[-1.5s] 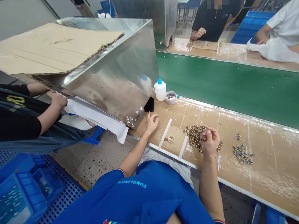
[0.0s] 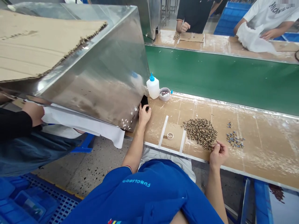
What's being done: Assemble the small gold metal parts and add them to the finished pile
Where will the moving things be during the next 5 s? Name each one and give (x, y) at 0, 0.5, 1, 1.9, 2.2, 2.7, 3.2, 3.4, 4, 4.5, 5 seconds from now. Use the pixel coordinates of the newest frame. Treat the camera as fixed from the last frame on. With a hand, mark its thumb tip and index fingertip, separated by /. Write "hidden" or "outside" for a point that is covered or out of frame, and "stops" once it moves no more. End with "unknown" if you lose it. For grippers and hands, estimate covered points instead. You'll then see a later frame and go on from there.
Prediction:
left hand: (149, 108)/(149, 106) (152, 114)/(155, 112) (153, 111)/(154, 110) (148, 111)/(149, 109) (149, 113)/(150, 110) (151, 110)/(153, 107) (149, 109)/(150, 106) (149, 108)/(150, 105) (154, 110)/(154, 107) (156, 88)/(149, 77) (154, 93)/(148, 86)

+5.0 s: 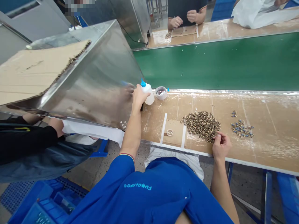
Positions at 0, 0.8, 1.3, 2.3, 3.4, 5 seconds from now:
left hand: (149, 94)/(142, 88) (153, 100)/(151, 89) (154, 97)/(152, 87) (150, 95)/(147, 85) (150, 95)/(140, 84) unknown

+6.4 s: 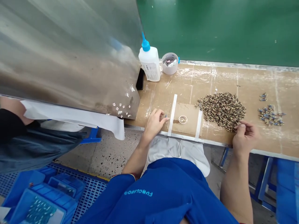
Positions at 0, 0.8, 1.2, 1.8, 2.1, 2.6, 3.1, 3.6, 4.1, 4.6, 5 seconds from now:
small purple piece: (166, 118) (176, 128) (178, 128) (179, 127) (180, 127) (181, 126) (180, 127) (176, 126) (174, 126) (176, 128) (180, 129)
small gold metal part: hidden hidden hidden hidden hidden hidden hidden hidden hidden (199, 105) (194, 132)
left hand: (166, 119)/(165, 117) (177, 125)/(178, 128) (179, 126)/(178, 126) (181, 126)/(179, 128) (182, 126)/(181, 128) (182, 126)/(181, 128) (182, 126)/(181, 128) (176, 125)/(177, 127) (174, 124)/(174, 125) (178, 128)/(177, 128) (179, 130)/(182, 130)
right hand: (239, 124)/(238, 123) (186, 123)/(184, 123) (185, 116)/(181, 118) (199, 120)/(194, 120) (196, 124)/(191, 124) (192, 124)/(189, 124) (190, 125)/(185, 125) (187, 120)/(183, 119) (199, 104)/(195, 103) (202, 106)/(198, 107) (195, 132)/(196, 132)

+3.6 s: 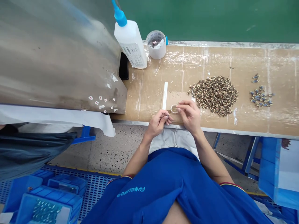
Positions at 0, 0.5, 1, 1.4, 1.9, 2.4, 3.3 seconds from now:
small gold metal part: hidden hidden (192, 93) (187, 122) (176, 119) (175, 119) (173, 120)
left hand: (168, 116)/(169, 118) (165, 115)/(166, 116) (170, 118)/(169, 119) (172, 120)/(174, 120) (172, 118)/(174, 120) (172, 119)/(173, 122) (171, 120)/(171, 124)
right hand: (178, 109)/(175, 109) (191, 91)/(187, 90) (194, 93)/(191, 94) (188, 121)/(189, 121) (176, 119)/(176, 118) (175, 120)/(177, 120) (173, 121)/(174, 122)

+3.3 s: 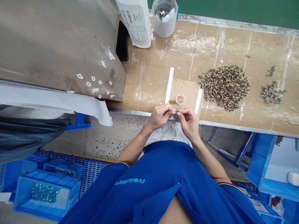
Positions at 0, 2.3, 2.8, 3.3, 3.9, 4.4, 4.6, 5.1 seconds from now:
small purple piece: hidden hidden hidden hidden (145, 116) (169, 114) (172, 114) (172, 112)
right hand: (177, 113)/(178, 114) (274, 100)/(267, 101) (272, 99)/(270, 103) (270, 97)/(270, 103) (273, 104)/(278, 106) (204, 103)/(202, 101) (185, 101)/(185, 97) (182, 99)/(178, 100)

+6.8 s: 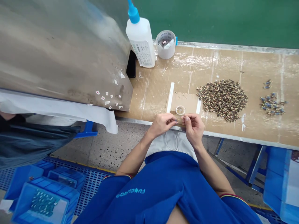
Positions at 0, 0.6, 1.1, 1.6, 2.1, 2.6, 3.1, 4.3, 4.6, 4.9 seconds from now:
thin applicator stick: (180, 119) (180, 119) (181, 110) stops
small gold metal part: hidden hidden hidden hidden hidden (199, 108) (185, 123) (178, 121) stops
right hand: (186, 117)/(184, 117) (188, 117)/(186, 117) (192, 111)/(188, 108) (197, 106)/(198, 100) (195, 110)/(195, 113) (202, 112)/(197, 114) (186, 123)/(186, 123) (177, 122)/(178, 124) stops

